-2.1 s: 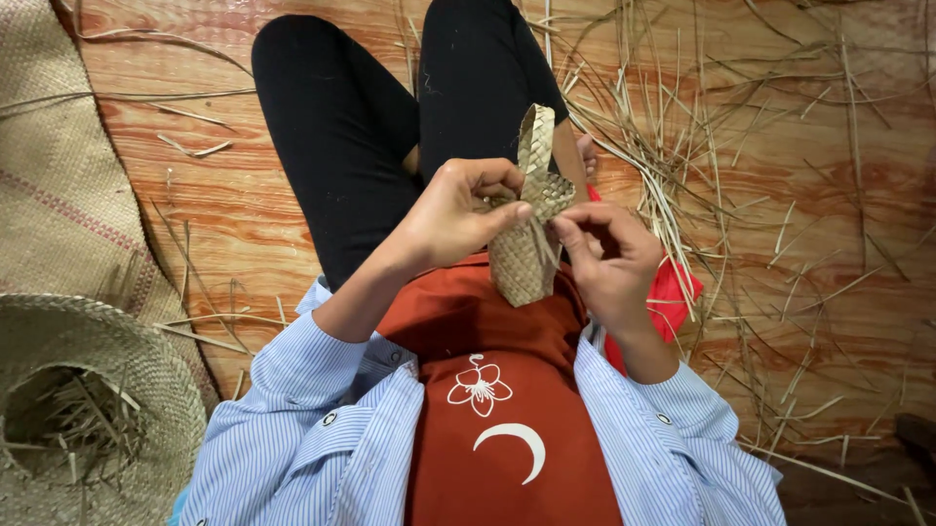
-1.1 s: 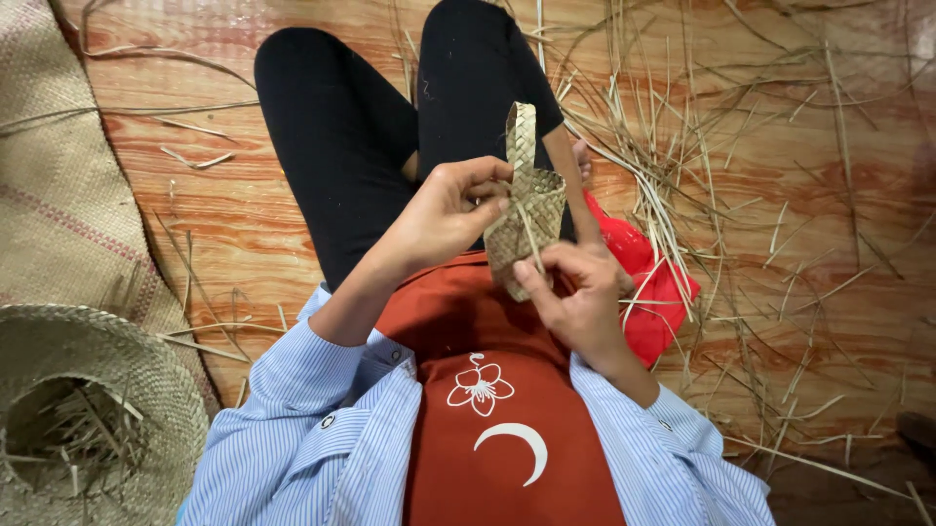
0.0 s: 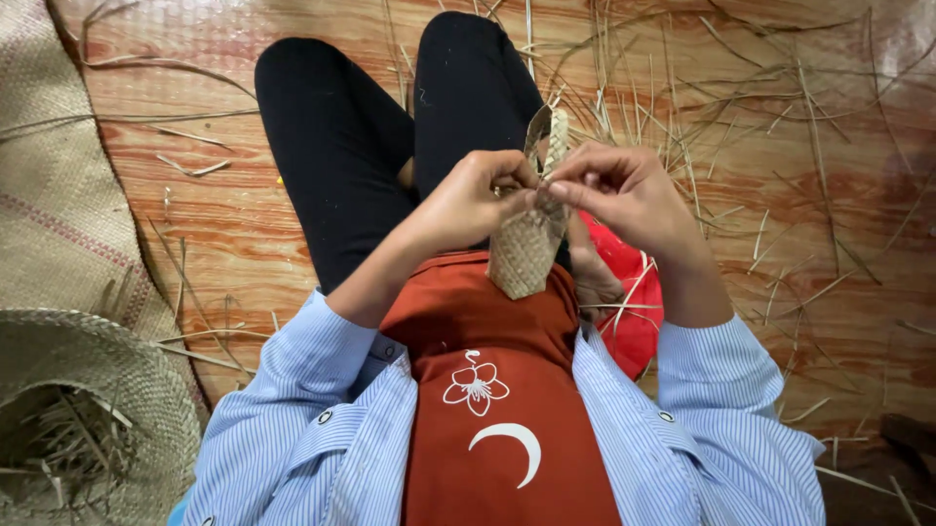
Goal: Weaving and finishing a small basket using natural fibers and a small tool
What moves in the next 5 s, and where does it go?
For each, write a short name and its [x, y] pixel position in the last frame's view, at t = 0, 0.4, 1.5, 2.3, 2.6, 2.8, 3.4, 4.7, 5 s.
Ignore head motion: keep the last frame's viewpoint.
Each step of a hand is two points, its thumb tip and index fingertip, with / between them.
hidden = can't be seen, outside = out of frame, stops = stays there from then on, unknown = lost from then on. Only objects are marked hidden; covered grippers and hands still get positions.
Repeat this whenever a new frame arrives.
small woven basket with handle: [529, 234] [533, 229] [555, 182] [540, 163] [544, 164] [545, 162] [553, 163] [555, 149] [558, 150]
small pink-handled tool: hidden hidden hidden [456, 219] [454, 240] [452, 247] hidden hidden hidden
left hand: [534, 199]/[539, 195] [541, 193]/[546, 184] [550, 160]/[554, 163] [560, 188]/[563, 188] [569, 205]/[571, 185] [558, 203]/[562, 180] [544, 192]/[542, 204] [560, 191]/[570, 184] [558, 186]/[567, 179]
right hand: [547, 196]/[545, 187] [555, 180]/[558, 172] [565, 197]/[568, 193] [577, 162]/[572, 183] [586, 161]/[576, 181] [585, 160]/[575, 182] [586, 168]/[577, 188] [597, 168]/[583, 191] [595, 170]/[583, 192]

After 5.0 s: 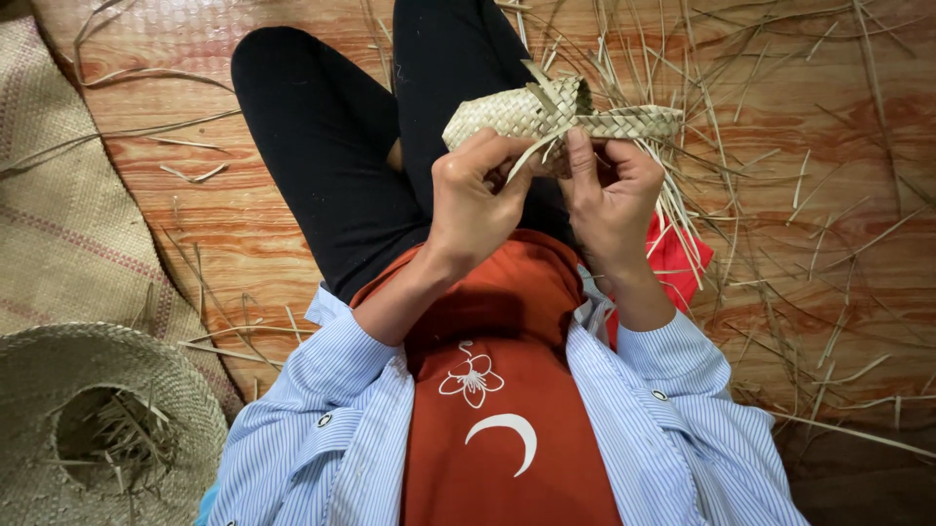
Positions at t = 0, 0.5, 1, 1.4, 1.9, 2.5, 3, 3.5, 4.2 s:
small woven basket with handle: [532, 117] [559, 106] [535, 114] [539, 116] [537, 113] [533, 111] [522, 126] [534, 123] [535, 194]
left hand: [534, 157]/[542, 149] [546, 151]/[554, 153] [545, 152]/[548, 143] [544, 155]/[541, 156] [546, 157]/[548, 149] [539, 152]/[542, 147] [534, 148]/[535, 149] [542, 172]/[542, 169] [525, 146]/[521, 144]
right hand: [578, 134]/[567, 160] [570, 134]/[567, 156] [573, 143]/[566, 174] [573, 133]/[565, 159] [572, 143]/[566, 164] [573, 140]/[564, 157] [560, 146]/[553, 162] [568, 144]/[570, 164] [571, 139]/[571, 167]

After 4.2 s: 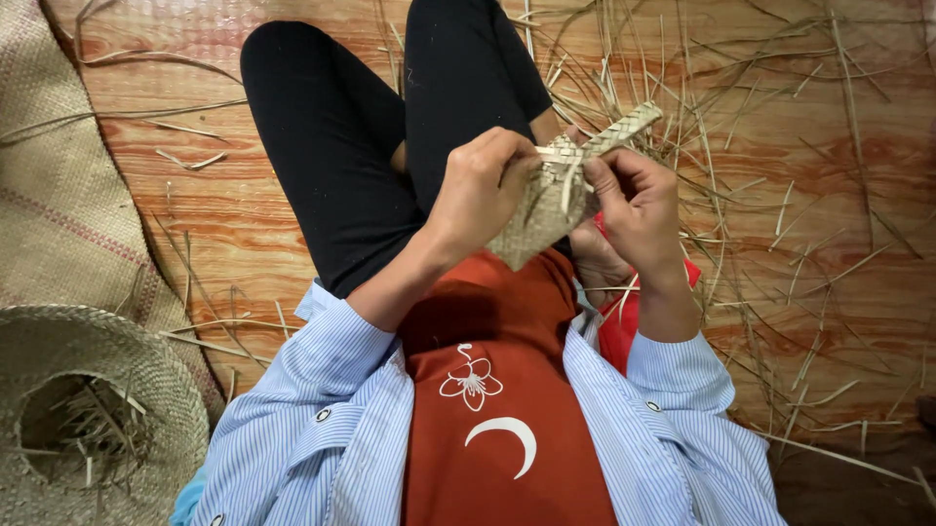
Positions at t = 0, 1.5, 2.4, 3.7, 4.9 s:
small woven basket with handle: [544, 205] [521, 211] [510, 208] [521, 213] [521, 209]
left hand: [537, 157]/[534, 155] [538, 191]/[538, 178] [505, 169]/[504, 162] [526, 174]/[531, 170] [524, 191]/[532, 178]
right hand: [583, 154]/[581, 180] [536, 182]/[548, 175] [522, 202]/[525, 160] [549, 182]/[564, 146] [544, 169]/[552, 172]

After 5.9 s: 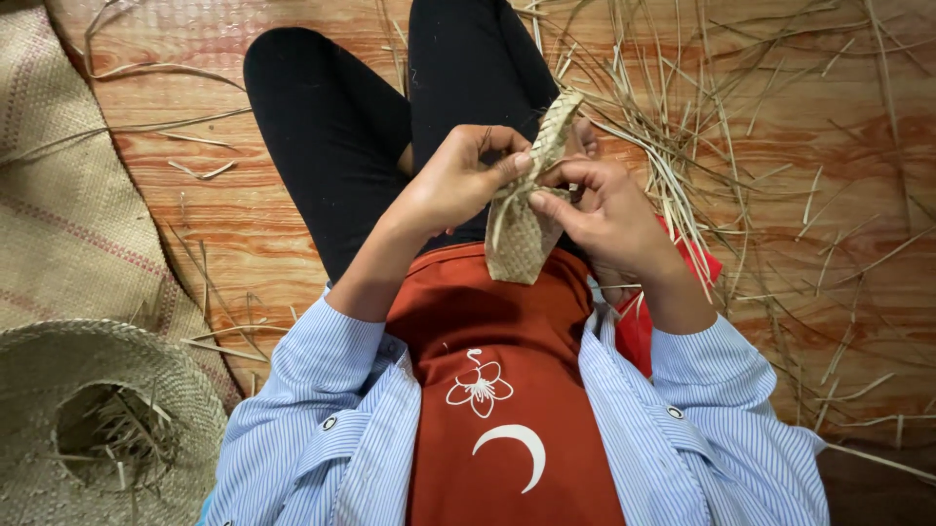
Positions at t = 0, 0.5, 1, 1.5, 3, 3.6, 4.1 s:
small woven basket with handle: [524, 222] [524, 224] [529, 217] [524, 226] [569, 163] [554, 152] [533, 150]
small pink-handled tool: [449, 231] [449, 231] [417, 195] [382, 156] hidden hidden hidden
left hand: [531, 157]/[540, 162] [535, 157]/[540, 161] [469, 183]/[492, 179] [497, 183]/[493, 202] [544, 171]/[556, 154] [535, 182]/[543, 168] [537, 190]/[527, 192]
right hand: [525, 200]/[528, 196] [527, 194]/[530, 190] [551, 183]/[551, 183] [543, 197]/[549, 200] [568, 181]/[586, 176] [587, 145]/[575, 177] [580, 155]/[573, 188]

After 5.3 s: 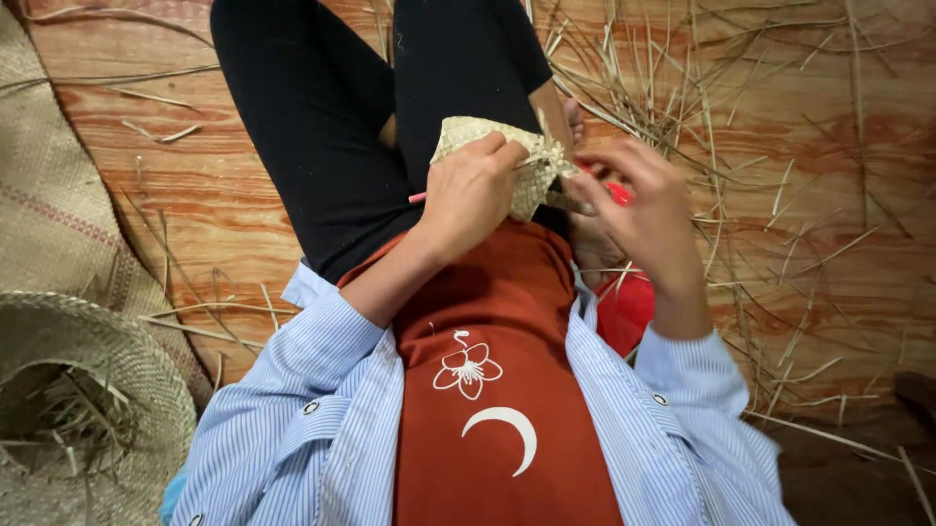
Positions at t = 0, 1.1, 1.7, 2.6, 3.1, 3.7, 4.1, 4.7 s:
small pink-handled tool: [420, 197] [404, 203] [399, 206] [371, 198] [375, 198] hidden hidden hidden
left hand: [510, 168]/[518, 165] [518, 170]/[516, 171] [508, 173]/[511, 176] [481, 166]/[492, 174] [493, 166]/[499, 168] [501, 178]/[494, 171] [508, 200]/[503, 193] [514, 198]/[502, 197]
right hand: [569, 174]/[572, 156] [547, 172]/[546, 162] [543, 169]/[543, 162] [544, 169]/[535, 158] [540, 177]/[539, 145] [565, 152]/[577, 115] [542, 167]/[538, 131] [530, 203]/[534, 135]

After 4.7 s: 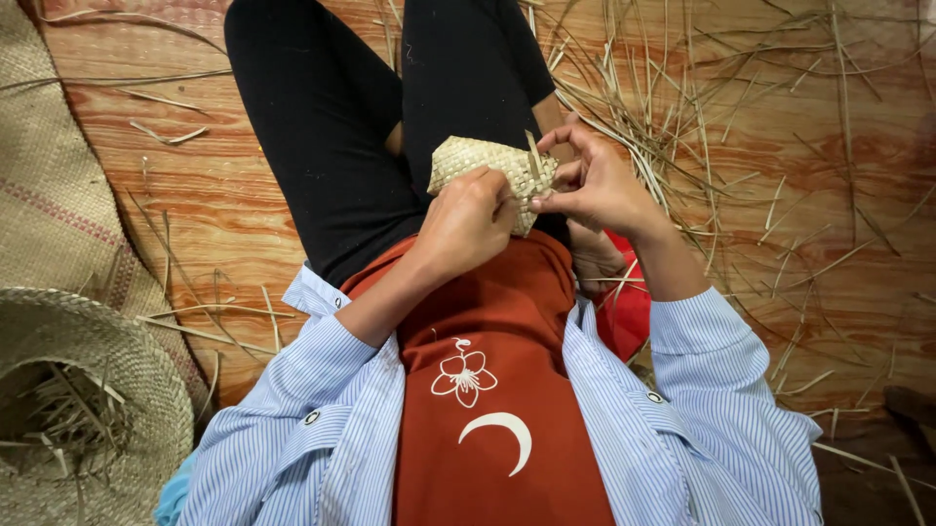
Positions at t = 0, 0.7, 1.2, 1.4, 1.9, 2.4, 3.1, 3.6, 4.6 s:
small woven basket with handle: [497, 172] [498, 181] [501, 187] [501, 189] [520, 184] [498, 209] [486, 213] [523, 167] [515, 206]
left hand: [515, 207]/[504, 206] [489, 222]/[478, 222] [497, 231]/[491, 233] [519, 234]/[506, 235] [518, 212]/[510, 209] [516, 183]/[508, 192] [508, 142]/[512, 140] [517, 113]/[518, 106] [485, 173]/[474, 192]
right hand: [532, 212]/[537, 147] [550, 196]/[540, 146] [543, 179]/[541, 130] [536, 188]/[537, 157] [551, 184]/[544, 168] [606, 122]/[627, 116] [505, 190]/[516, 189] [525, 212]/[610, 77] [511, 225]/[540, 223]

